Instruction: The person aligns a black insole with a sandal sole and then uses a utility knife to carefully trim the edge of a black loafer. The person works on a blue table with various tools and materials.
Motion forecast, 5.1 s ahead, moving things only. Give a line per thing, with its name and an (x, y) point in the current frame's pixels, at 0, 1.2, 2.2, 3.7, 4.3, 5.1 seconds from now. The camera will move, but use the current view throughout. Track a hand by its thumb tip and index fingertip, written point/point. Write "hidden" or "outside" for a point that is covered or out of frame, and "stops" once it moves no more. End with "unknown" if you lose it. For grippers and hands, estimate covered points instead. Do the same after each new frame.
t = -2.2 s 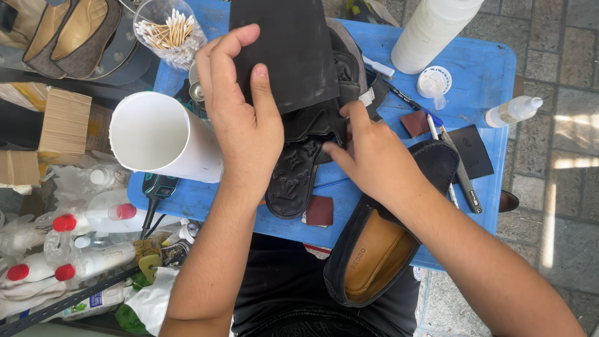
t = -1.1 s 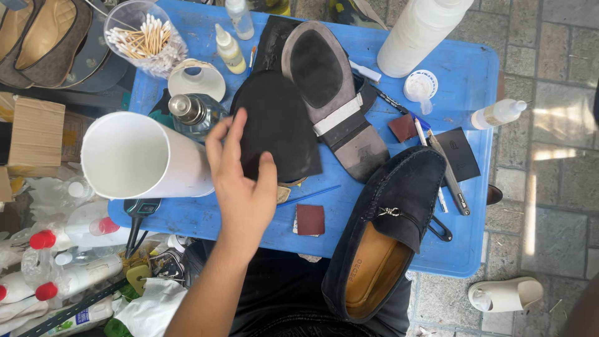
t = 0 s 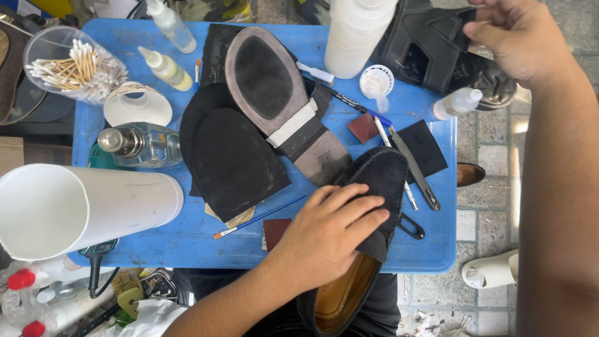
black embossed slide sandal: (445, 54) (421, 104) stops
black suede loafer: (356, 239) (340, 244) (307, 223) (309, 220) (314, 213) (311, 208)
gray and red utility knife: (415, 169) (441, 181) (447, 245) (439, 243) (440, 240) (442, 237)
left hand: (357, 240)/(386, 214) (348, 268)/(322, 215) (333, 272)/(316, 234) (336, 251)/(335, 246) (317, 255)/(335, 231) (349, 240)/(342, 216)
right hand: (477, 28)/(479, 9) (447, 160)/(449, 142) (416, 227)/(407, 210) (391, 252)/(399, 233) (392, 251)/(397, 233) (391, 244)/(398, 229)

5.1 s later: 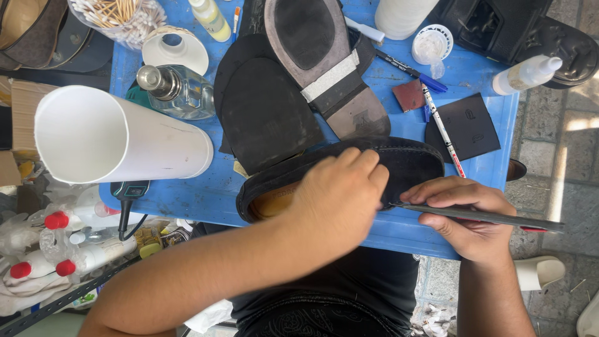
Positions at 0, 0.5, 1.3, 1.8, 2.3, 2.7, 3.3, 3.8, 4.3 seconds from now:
gray and red utility knife: (479, 216) (469, 218) (446, 236) (448, 237) (450, 235) (452, 234) stops
left hand: (376, 211)/(372, 185) (380, 201)/(368, 185) (377, 187)/(368, 183) stops
right hand: (422, 218)/(432, 203) (418, 222)/(427, 208) (396, 235)/(405, 224) (396, 236)/(405, 224) (399, 231)/(409, 221) (400, 233)/(409, 221) (407, 230)/(417, 221) stops

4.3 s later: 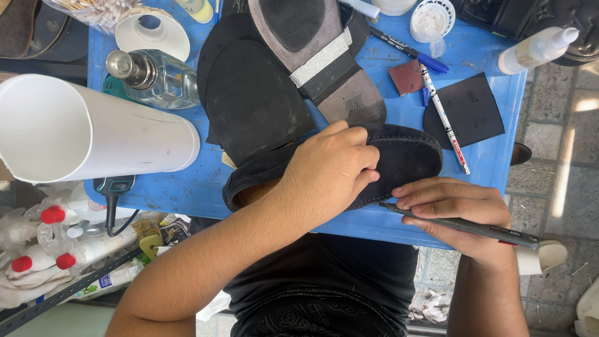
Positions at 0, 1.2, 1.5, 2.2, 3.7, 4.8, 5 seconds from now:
gray and red utility knife: (461, 224) (463, 235) (464, 229) (449, 251) (450, 250) (455, 248) (477, 252)
left hand: (377, 177)/(366, 173) (378, 199)/(372, 195) (377, 197)/(372, 196) (365, 211)/(368, 192) (367, 204)/(368, 191) (371, 205)/(371, 193) (376, 225)/(379, 203)
right hand: (406, 223)/(415, 212) (406, 220)/(420, 211) (409, 218)/(421, 210) (412, 220)/(419, 215) (418, 220)/(420, 216) (424, 220)/(425, 217) (470, 229)/(453, 218)

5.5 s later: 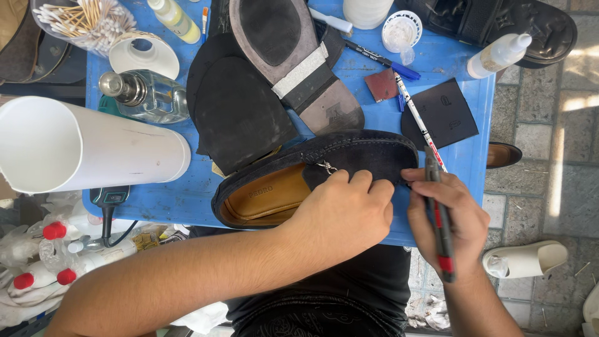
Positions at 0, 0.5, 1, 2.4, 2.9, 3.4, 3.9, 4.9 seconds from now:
black suede loafer: (314, 180) (313, 180) (315, 180) (329, 199) (299, 208) (285, 203) (287, 197) (291, 201)
gray and red utility knife: (439, 215) (423, 214) (428, 213) (451, 240) (432, 210) (406, 180) (405, 138) (406, 136)
left hand: (365, 216)/(359, 210) (364, 216)/(362, 204) (365, 220)/(359, 209) (371, 196)/(355, 134) (306, 156)/(275, 115) (313, 167)/(319, 146) (321, 160)/(320, 154) (327, 161)/(322, 155)
right hand: (410, 190)/(423, 181) (402, 191)/(414, 182) (406, 193)/(423, 185) (438, 225)/(422, 207) (388, 192)/(395, 178) (355, 168)/(360, 157) (356, 156)/(363, 140) (359, 157)/(366, 144)

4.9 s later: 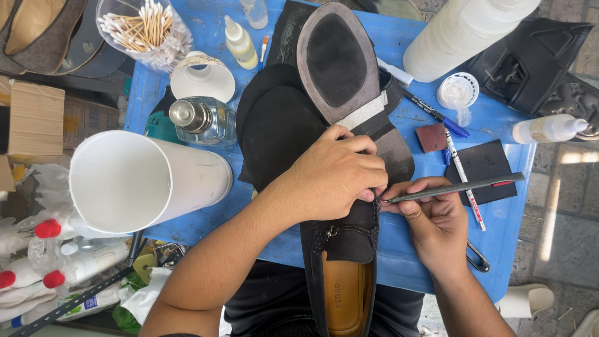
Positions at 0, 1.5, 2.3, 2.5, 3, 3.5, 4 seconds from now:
black suede loafer: (341, 242) (339, 242) (340, 246) (324, 291) stops
gray and red utility knife: (454, 189) (451, 188) (458, 188) (478, 194) (445, 205) (481, 213) (466, 217)
left hand: (375, 202)/(370, 195) (375, 202)/(370, 197) (385, 212)/(399, 206) (403, 313)/(428, 317) outside outside (377, 299)/(379, 294)
right hand: (403, 200)/(411, 189) (402, 201)/(410, 188) (414, 199)/(421, 185) (429, 202)/(439, 187) (400, 208)/(411, 193) (430, 205)/(444, 191) (416, 211)/(430, 202)

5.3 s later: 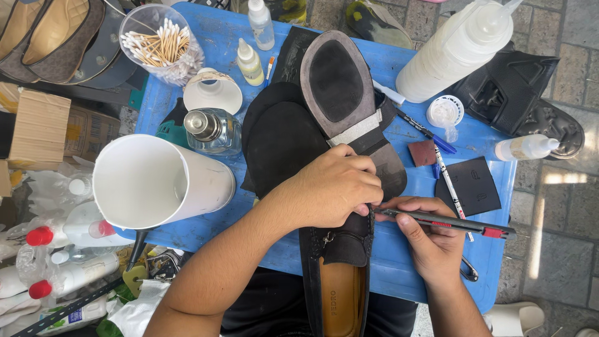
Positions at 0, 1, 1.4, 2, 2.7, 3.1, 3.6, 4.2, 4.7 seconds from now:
gray and red utility knife: (444, 222) (438, 213) (437, 211) (449, 214) (439, 226) (406, 230) (401, 224) stops
right hand: (402, 217)/(403, 207) (404, 213)/(399, 204) (406, 211)/(399, 204) (417, 213)/(410, 206) (458, 229)/(454, 218) (393, 239)/(386, 212) (385, 235)/(369, 207) (388, 236)/(373, 207) (384, 233)/(373, 213)

